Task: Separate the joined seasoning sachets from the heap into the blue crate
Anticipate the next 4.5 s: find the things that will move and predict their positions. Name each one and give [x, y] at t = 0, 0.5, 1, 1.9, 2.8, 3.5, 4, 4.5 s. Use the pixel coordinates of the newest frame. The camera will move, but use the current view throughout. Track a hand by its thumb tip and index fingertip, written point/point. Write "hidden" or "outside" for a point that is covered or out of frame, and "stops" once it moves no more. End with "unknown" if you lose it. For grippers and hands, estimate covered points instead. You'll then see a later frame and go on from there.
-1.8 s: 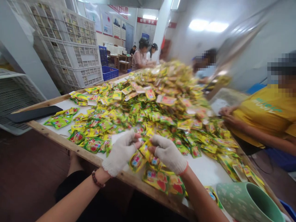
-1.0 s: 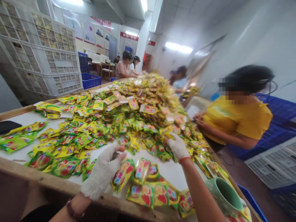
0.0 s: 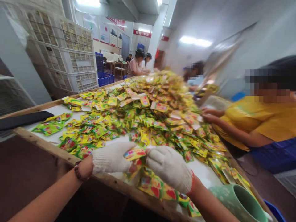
yellow-green packet with red print: [136, 154] [129, 151] [134, 158] [136, 157] [132, 164] [132, 171] [134, 173] [143, 168]
small yellow sachet: [169, 133] [150, 142] [148, 149] hidden hidden hidden hidden hidden
right hand: [146, 161]/[147, 162] [147, 145]/[147, 147] [147, 149]/[149, 155] [148, 152]/[144, 157] [139, 157]/[139, 151] [137, 159]/[133, 164] [143, 171]/[134, 172] [167, 160]/[166, 149]

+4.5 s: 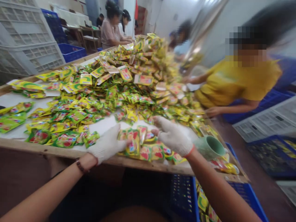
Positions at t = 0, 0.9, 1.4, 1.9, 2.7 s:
bunch of yellow-green sachets: [150, 150] [146, 140] [207, 192] [276, 211] hidden
left hand: [130, 139]/[123, 130] [149, 135]/[146, 127] unknown
right hand: [153, 130]/[151, 121] [150, 147]/[148, 123] outside/[209, 158] [270, 213]/outside [178, 151]/[175, 149]

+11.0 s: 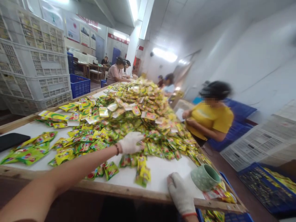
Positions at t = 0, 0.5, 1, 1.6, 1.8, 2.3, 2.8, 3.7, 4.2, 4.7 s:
yellow packet with green edge: hidden hidden hidden hidden hidden hidden [121, 163] [126, 166] [147, 161] [150, 168]
small yellow sachet: hidden hidden hidden hidden hidden [158, 169] [167, 161] [158, 171] [160, 161] [158, 166]
yellow packet with green swirl: hidden hidden hidden hidden [125, 140] [121, 148] stops
left hand: [143, 146]/[143, 139] [145, 93]/[143, 97] unknown
right hand: [170, 177]/[170, 181] [171, 178]/[167, 175] [172, 177]/[168, 177] [169, 178]/[168, 181] [159, 168]/[158, 169] [158, 173]/[162, 173] [167, 165]/[166, 166] [156, 166]/[153, 162] [158, 159]/[154, 157] [156, 164]/[152, 159]

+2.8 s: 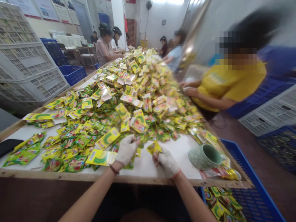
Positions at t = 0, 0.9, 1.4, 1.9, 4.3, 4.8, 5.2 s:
yellow packet with green edge: [101, 158] [106, 159] [128, 152] [131, 158] hidden hidden [126, 165]
small yellow sachet: [154, 148] [145, 159] [144, 150] [143, 155] hidden hidden hidden
left hand: [140, 140]/[136, 144] [98, 164]/[109, 154] [130, 163]/[129, 146] [123, 165]/[131, 153] unknown
right hand: [153, 153]/[155, 153] [141, 155]/[142, 149] [139, 150]/[140, 146] [140, 154]/[138, 148] unknown

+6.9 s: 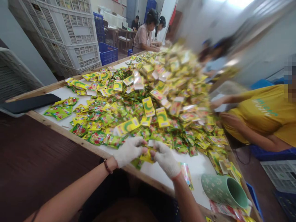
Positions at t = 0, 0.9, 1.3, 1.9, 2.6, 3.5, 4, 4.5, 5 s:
yellow packet with green swirl: [127, 126] [139, 141] [137, 141] [141, 151] [146, 150] [154, 167] [155, 167] [157, 168] [180, 175]
left hand: [145, 149]/[146, 147] [138, 148]/[137, 127] [138, 150]/[134, 125] [133, 154]/[137, 148] [142, 154]/[146, 145] [154, 155]/[156, 154] [158, 154]/[158, 156] unknown
right hand: [150, 151]/[153, 151] [153, 149]/[152, 147] [151, 148]/[151, 147] [150, 151]/[150, 152] [152, 151]/[149, 149] [162, 158]/[162, 159] [162, 157]/[158, 157] [161, 169]/[158, 159] [174, 156]/[173, 160]

